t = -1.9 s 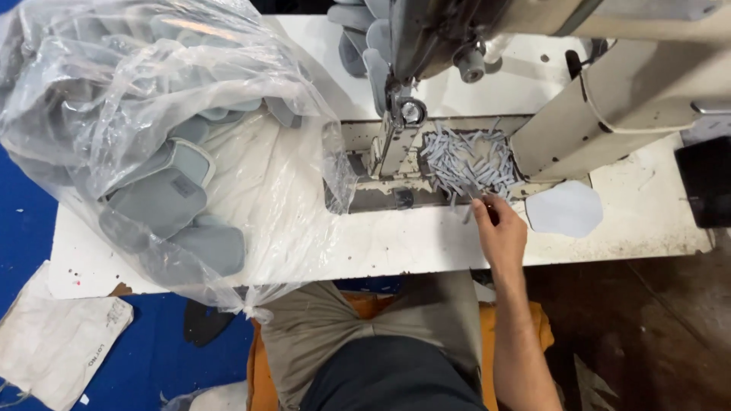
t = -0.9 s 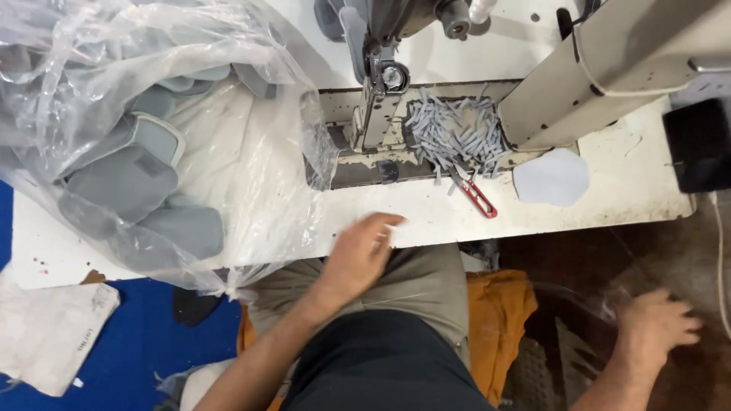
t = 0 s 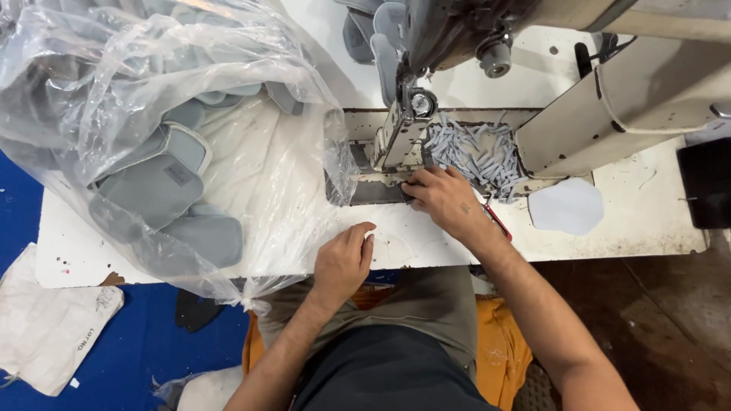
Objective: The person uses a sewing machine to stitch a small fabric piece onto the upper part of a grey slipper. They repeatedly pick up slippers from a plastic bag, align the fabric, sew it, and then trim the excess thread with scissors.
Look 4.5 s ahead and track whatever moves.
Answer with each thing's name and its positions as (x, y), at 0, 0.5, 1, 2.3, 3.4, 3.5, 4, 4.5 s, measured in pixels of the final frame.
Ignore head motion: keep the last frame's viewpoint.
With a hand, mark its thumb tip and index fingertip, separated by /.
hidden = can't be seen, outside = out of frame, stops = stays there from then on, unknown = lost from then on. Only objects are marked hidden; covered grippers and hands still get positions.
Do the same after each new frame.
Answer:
metal bobbin cover plate: (410, 190) (431, 101) (430, 103) (423, 108) hidden hidden hidden hidden
grey mesh slipper upper: (152, 191) (152, 191) (152, 191) (398, 241) (434, 117) (432, 118) (427, 125) (427, 125)
small grey fabric strip: hidden hidden hidden hidden hidden hidden (493, 144) (398, 203)
left hand: (371, 238)/(370, 228) (372, 239)/(367, 222) (372, 238)/(367, 223) (359, 248)/(386, 255) (384, 79)/(389, 82) (372, 102)/(380, 96) (379, 220)/(375, 210) (390, 199)/(392, 197)
right hand: (415, 207)/(408, 187) (448, 93)/(448, 85) (444, 102)/(437, 89) (435, 191)/(396, 188) (469, 108)/(478, 92) (491, 117)/(489, 102) (488, 150)/(488, 145) (405, 201)/(407, 196)

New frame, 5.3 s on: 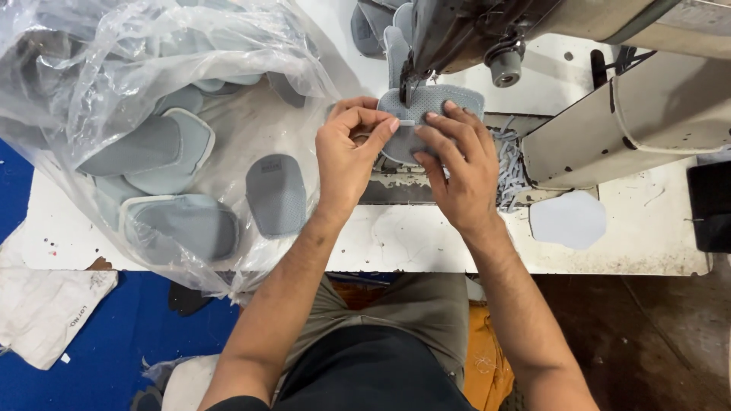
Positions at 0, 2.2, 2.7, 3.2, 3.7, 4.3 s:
grey mesh slipper upper: (429, 122) (437, 109) (441, 120) (432, 111) (434, 114) (435, 116)
small grey fabric strip: (405, 122) (404, 100) (409, 116) (410, 123) (420, 120) (424, 119)
left hand: (393, 120)/(391, 116) (397, 97)/(373, 97) (402, 124)/(384, 111) (404, 124)/(395, 122) (401, 129)/(401, 117) (418, 128)/(414, 119)

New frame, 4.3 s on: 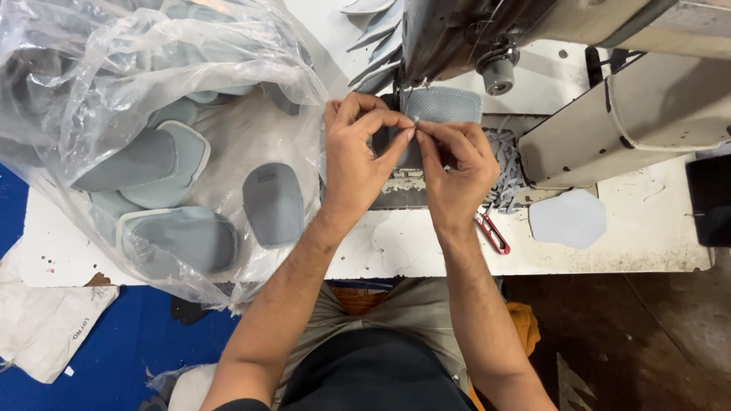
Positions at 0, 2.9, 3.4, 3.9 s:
grey mesh slipper upper: (426, 119) (409, 108) (359, 31) hidden
small grey fabric strip: (415, 122) (384, 107) hidden hidden
left hand: (409, 131)/(405, 123) (363, 107)/(351, 91) (355, 41)/(350, 28) (303, 209)/(267, 179)

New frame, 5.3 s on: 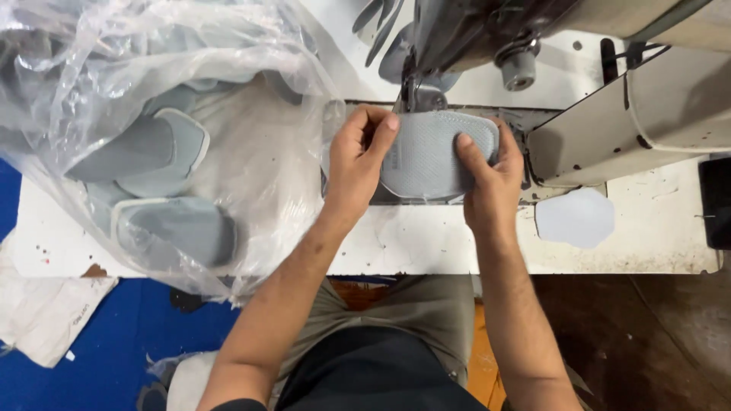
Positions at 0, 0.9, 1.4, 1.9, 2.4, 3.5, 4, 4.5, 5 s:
grey mesh slipper upper: (437, 154) (437, 116) (437, 116) (436, 108) (436, 105) (441, 100) (441, 94) (440, 110) (443, 102)
small grey fabric strip: hidden (462, 193) (405, 202) (401, 109) (403, 104) (404, 90) (404, 85) (402, 109) (404, 106)
left hand: (395, 116)/(397, 123) (346, 206)/(339, 192) (402, 199)/(403, 194) (392, 105)/(389, 101) (395, 100)/(374, 86) (394, 81)/(371, 77) (394, 78)/(378, 70) (397, 108)/(381, 94) (397, 108)/(385, 98)
right hand: (462, 133)/(472, 116) (472, 188)/(471, 181) (407, 203)/(413, 195) (419, 134)/(422, 125) (423, 132)/(417, 108) (691, 146)/outside unknown

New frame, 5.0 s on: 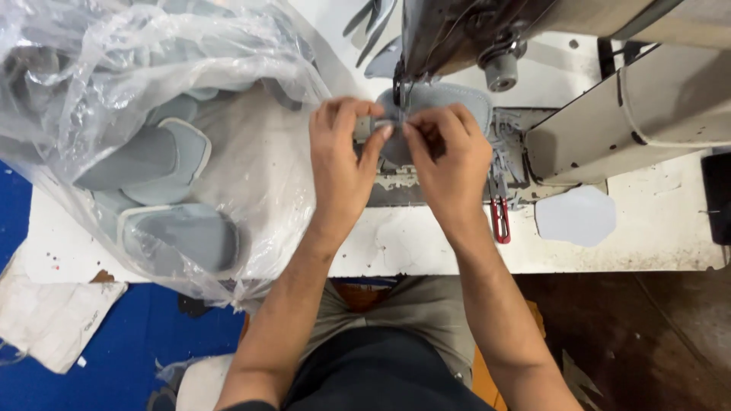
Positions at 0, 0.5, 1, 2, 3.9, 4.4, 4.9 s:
grey mesh slipper upper: (434, 118) (432, 122) (435, 122) (429, 124) (420, 104) hidden hidden
grey mesh slipper upper: (179, 237) (179, 237) (179, 237) (179, 237) (179, 237) (179, 237) (222, 199)
small grey fabric strip: (395, 123) (413, 125) (421, 124) (408, 129) hidden hidden hidden
left hand: (389, 125)/(377, 116) (399, 135)/(396, 119) (414, 133)/(407, 124) (399, 137)/(367, 103) (359, 105)/(348, 91) (272, 166)/(246, 142) (280, 184)/(281, 166)
right hand: (407, 128)/(418, 122) (426, 124)/(435, 123) (431, 134)/(438, 127) (422, 131)/(435, 132) unknown

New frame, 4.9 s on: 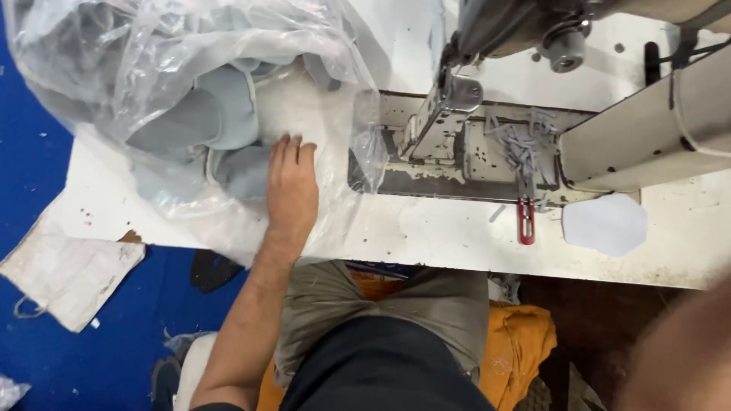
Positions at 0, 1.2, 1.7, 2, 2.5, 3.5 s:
grey mesh slipper upper: (251, 171) (465, 104) (458, 118) stops
grey mesh slipper upper: (228, 174) (264, 157) stops
small grey fabric strip: hidden hidden hidden hidden (418, 198) (427, 111)
left hand: (306, 163)/(309, 145) (420, 71)/(427, 74) (383, 204)/(380, 191) (389, 204)/(387, 192) (416, 198)/(416, 189) (415, 111)/(414, 108)
right hand: outside/(641, 162) (499, 77)/(495, 70) (489, 133)/(498, 120) (493, 118)/(498, 108) (421, 200)/(424, 197) (448, 138)/(438, 116)

